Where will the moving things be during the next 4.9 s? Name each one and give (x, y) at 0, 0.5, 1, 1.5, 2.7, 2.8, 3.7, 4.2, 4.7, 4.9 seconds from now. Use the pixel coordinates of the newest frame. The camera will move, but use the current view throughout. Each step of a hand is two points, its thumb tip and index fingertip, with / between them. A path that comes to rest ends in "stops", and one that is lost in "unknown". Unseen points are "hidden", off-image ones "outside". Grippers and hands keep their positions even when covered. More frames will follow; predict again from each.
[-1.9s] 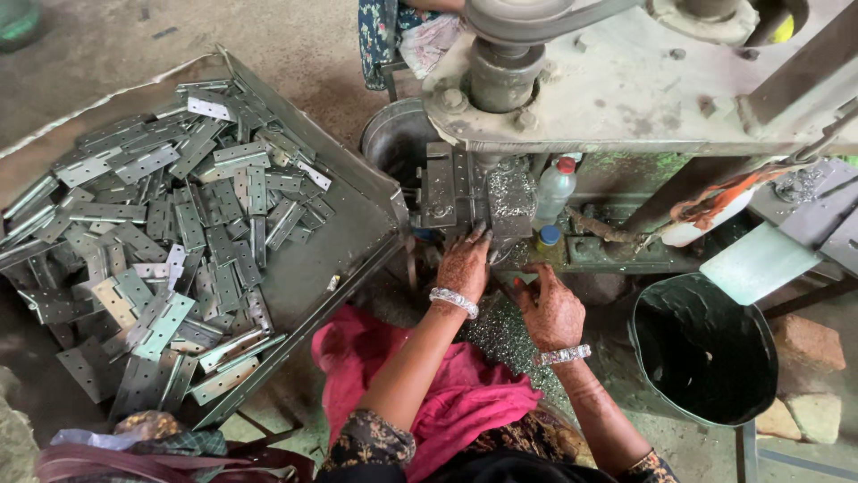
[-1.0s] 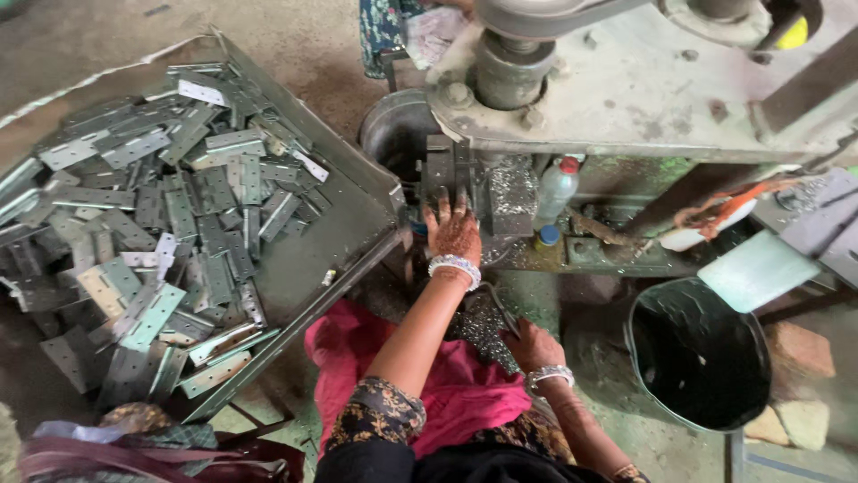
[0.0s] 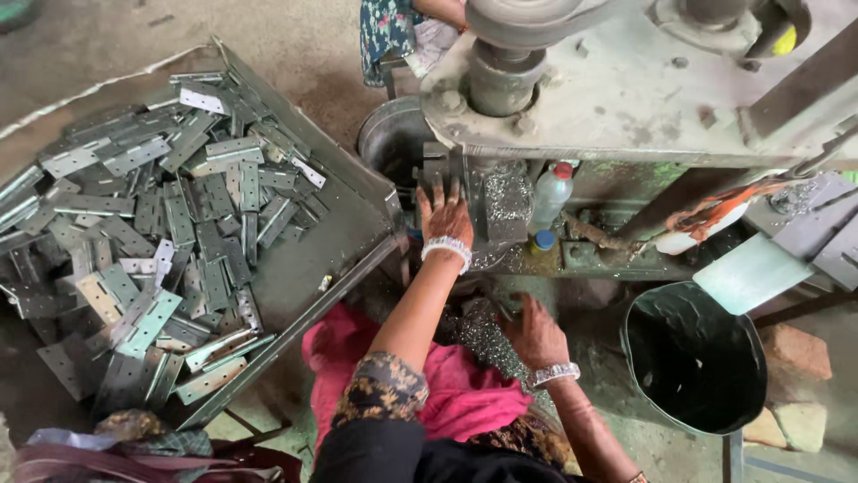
bent metal lever handle: (504, 310) (526, 269) (500, 284) (503, 326) (500, 309) (505, 327) (496, 286) stops
steel hinge: (456, 174) (467, 182) (462, 194) (463, 186) (455, 175) stops
steel hinge: (275, 220) (275, 220) (275, 220) (275, 220) (275, 220) (275, 220) (271, 248) stops
left hand: (462, 217)/(460, 196) (483, 218)/(476, 208) (477, 236)/(462, 227) (475, 227)/(460, 213) (464, 213)/(460, 199) (466, 210)/(461, 190) (344, 235)/(311, 212) (335, 256)/(299, 224) (306, 236)/(291, 234) (288, 199)/(272, 204)
right hand: (500, 319)/(518, 299) (519, 273)/(528, 262) (503, 288)/(525, 267) (495, 339)/(514, 339) (502, 326)/(518, 317) (499, 340)/(518, 330) (513, 274)/(521, 267) (500, 296)/(518, 280) stops

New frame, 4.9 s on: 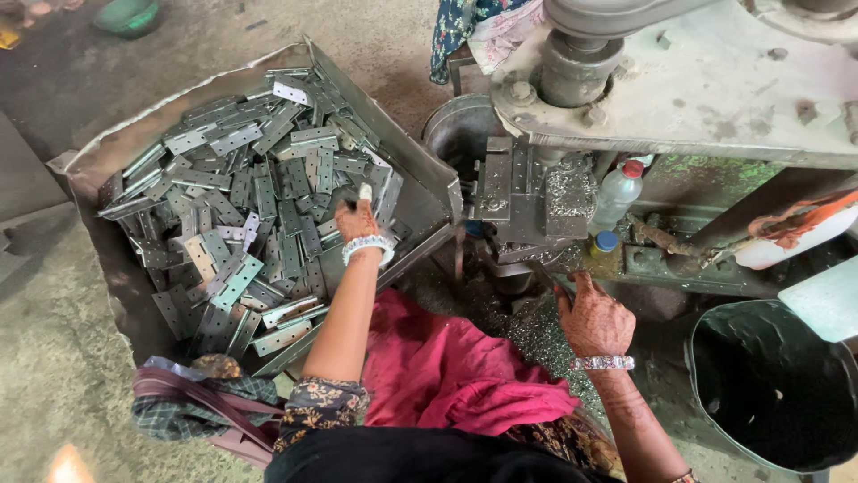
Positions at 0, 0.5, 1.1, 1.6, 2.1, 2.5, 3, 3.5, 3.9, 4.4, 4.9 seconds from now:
bent metal lever handle: (548, 282) (556, 285) (554, 292) (554, 319) (558, 314) (558, 315) (558, 300) (571, 263) (569, 259) (568, 258) (554, 278)
steel hinge: (351, 201) (471, 182) (522, 217) (521, 203) (522, 188) (522, 177) (523, 176) (526, 185) (521, 209) (527, 187) (525, 191)
left hand: (359, 184)/(345, 188) (465, 208)/(478, 183) (540, 249)/(518, 229) (529, 231)/(520, 211) (524, 224)/(522, 198) (524, 215)/(521, 195) (528, 221)/(519, 200) (541, 216)/(520, 200) (534, 248)/(521, 227) (543, 214)/(532, 206) (528, 232)/(519, 229)
right hand: (558, 294)/(576, 278) (558, 292)/(576, 279) (552, 310)/(573, 294) (552, 331)/(570, 334) (555, 330)/(571, 330) (553, 332)/(572, 333) (564, 312)/(583, 286) (569, 268)/(580, 251) (566, 264)/(577, 254) (566, 259)/(583, 250) (558, 285)/(580, 266)

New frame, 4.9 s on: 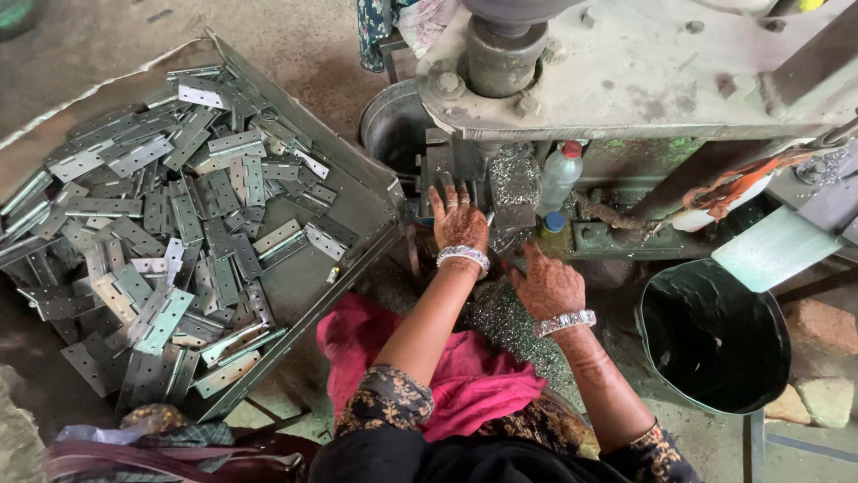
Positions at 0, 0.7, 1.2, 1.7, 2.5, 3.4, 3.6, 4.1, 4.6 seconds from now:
bent metal lever handle: (507, 266) (516, 311) (512, 306) (514, 294) (502, 262) (508, 262) (509, 264) (512, 303) (513, 294)
steel hinge: (468, 181) (468, 175) (463, 171) (462, 158) (467, 157) (467, 157) (467, 157) (460, 154) hidden
steel hinge: (330, 237) (330, 237) (330, 237) (330, 237) (315, 235) (441, 225) (473, 208) (464, 200) (462, 178)
left hand: (476, 222)/(467, 219) (481, 214)/(466, 195) (479, 209)/(469, 197) (468, 202)/(462, 184) (341, 231)/(304, 204) (439, 240)/(445, 220) (488, 246)/(483, 221) (480, 230)/(469, 216) (476, 213)/(467, 200)
right hand: (512, 273)/(531, 250) (512, 322)/(528, 321) (511, 320)/(526, 318) (509, 314)/(529, 313) (513, 251)/(526, 238) (509, 261)/(522, 247) (507, 266)/(525, 253) (513, 325)/(529, 320) (516, 301)/(530, 304)

